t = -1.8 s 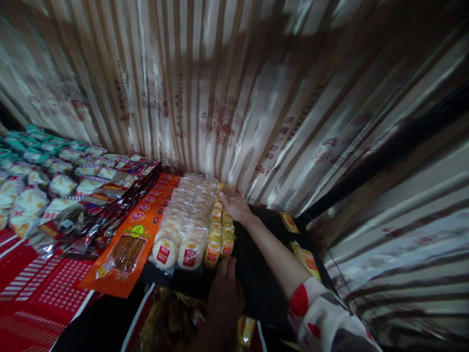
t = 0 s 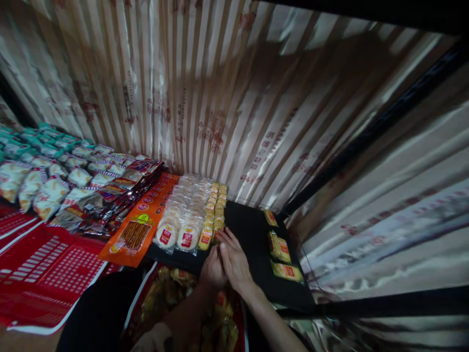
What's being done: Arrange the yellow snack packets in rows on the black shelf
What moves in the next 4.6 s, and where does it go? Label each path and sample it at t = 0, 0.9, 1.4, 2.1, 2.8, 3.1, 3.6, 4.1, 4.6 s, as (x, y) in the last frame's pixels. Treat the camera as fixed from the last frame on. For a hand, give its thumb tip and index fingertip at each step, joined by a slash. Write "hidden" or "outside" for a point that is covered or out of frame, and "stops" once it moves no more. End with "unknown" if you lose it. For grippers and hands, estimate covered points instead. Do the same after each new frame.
left hand: (225, 259)/(227, 246) (211, 271)/(213, 251) (211, 266)/(212, 245) (209, 261)/(210, 242) (209, 261)/(208, 241) (209, 259)/(209, 239) (217, 263)/(226, 252) (222, 255)/(228, 242) (219, 253)/(227, 242)
right hand: (222, 247)/(215, 237) (211, 208)/(209, 214) (210, 207)/(210, 211) (213, 208)/(210, 210) (225, 235)/(229, 226) (220, 232)/(222, 224) (239, 238)/(231, 227) (235, 237)/(225, 226) (237, 210)/(226, 204)

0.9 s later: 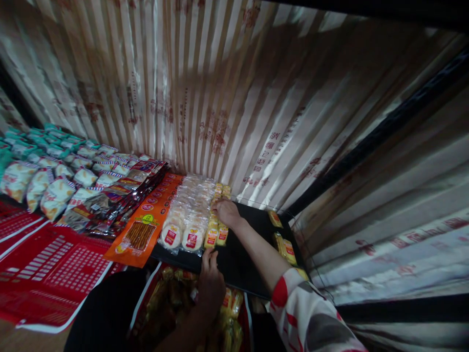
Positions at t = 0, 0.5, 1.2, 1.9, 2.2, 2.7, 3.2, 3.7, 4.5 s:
left hand: (216, 272)/(218, 252) (216, 267)/(217, 246) (214, 262)/(215, 243) (214, 262)/(213, 242) (214, 260)/(214, 240) (222, 264)/(231, 254) (227, 256)/(233, 243) stops
right hand: (216, 209)/(214, 214) (215, 208)/(214, 212) (218, 209)/(214, 210) (230, 236)/(233, 226) (225, 233)/(226, 225) (245, 239)/(235, 227) (241, 238)/(229, 227) (242, 211)/(231, 205) (239, 202)/(228, 198)

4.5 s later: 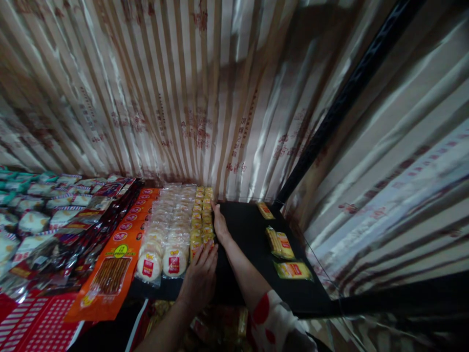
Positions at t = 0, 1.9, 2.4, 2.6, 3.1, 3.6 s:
yellow snack packet with red label: (273, 242) (273, 242) (273, 242) (270, 241) (264, 238) (250, 251)
left hand: (213, 272)/(219, 254) (216, 273)/(218, 254) (215, 276)/(221, 257) (215, 274)/(221, 257) (215, 275)/(219, 258) (234, 249)/(236, 246)
right hand: (219, 204)/(210, 201) (216, 193)/(211, 191) (242, 221)/(237, 214) (265, 233)/(262, 227) (267, 245)/(268, 236) (266, 266)/(257, 252)

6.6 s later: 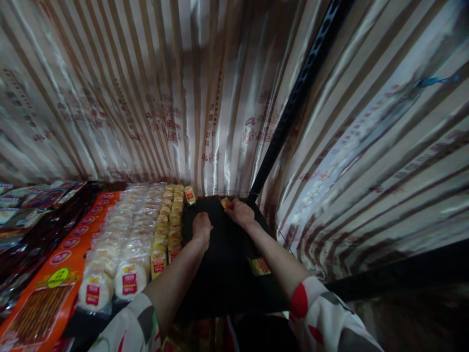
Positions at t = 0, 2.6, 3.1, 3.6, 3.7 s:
yellow snack packet with red label: (227, 205) hidden (187, 202) stops
yellow snack packet with red label: (256, 235) (256, 235) (247, 235) (206, 213) (199, 207)
right hand: (226, 210)/(232, 206) (220, 210)/(219, 205) (244, 230)/(249, 224) (208, 216)/(208, 215) (200, 209)/(200, 208)

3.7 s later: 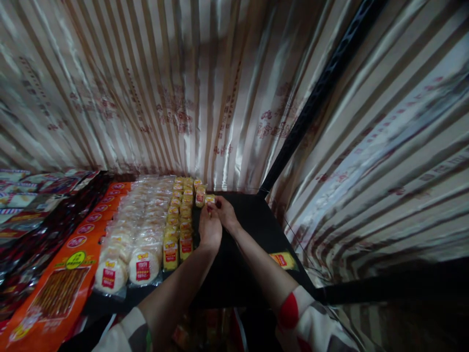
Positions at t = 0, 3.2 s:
yellow snack packet with red label: (210, 201) (197, 197)
left hand: (211, 210)/(210, 205) (203, 208)/(199, 203)

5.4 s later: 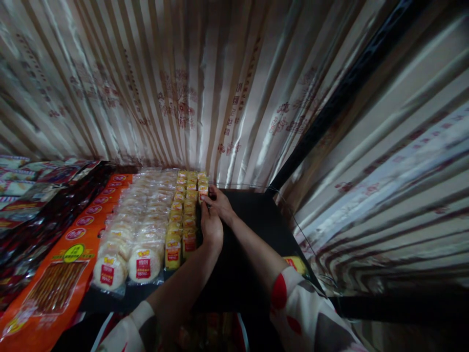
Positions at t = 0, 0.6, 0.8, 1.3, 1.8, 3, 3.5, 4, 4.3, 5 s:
yellow snack packet with red label: (294, 265) (278, 269) (280, 268) (253, 261) (210, 205) (203, 202) stops
left hand: (211, 208)/(205, 199) (247, 248)/(252, 245) (266, 272)/(268, 269) (243, 257)/(243, 246) (219, 224)/(212, 211) (212, 214)/(207, 209) (220, 296)/(217, 270) outside outside/(165, 343) unknown
right hand: (203, 197)/(207, 186) (274, 253)/(268, 243) (295, 280)/(283, 261) (254, 266)/(254, 254) (214, 213)/(213, 206) (208, 207)/(211, 198) (218, 271)/(212, 255) (187, 351)/(187, 332) outside/(184, 348) outside/(201, 321)

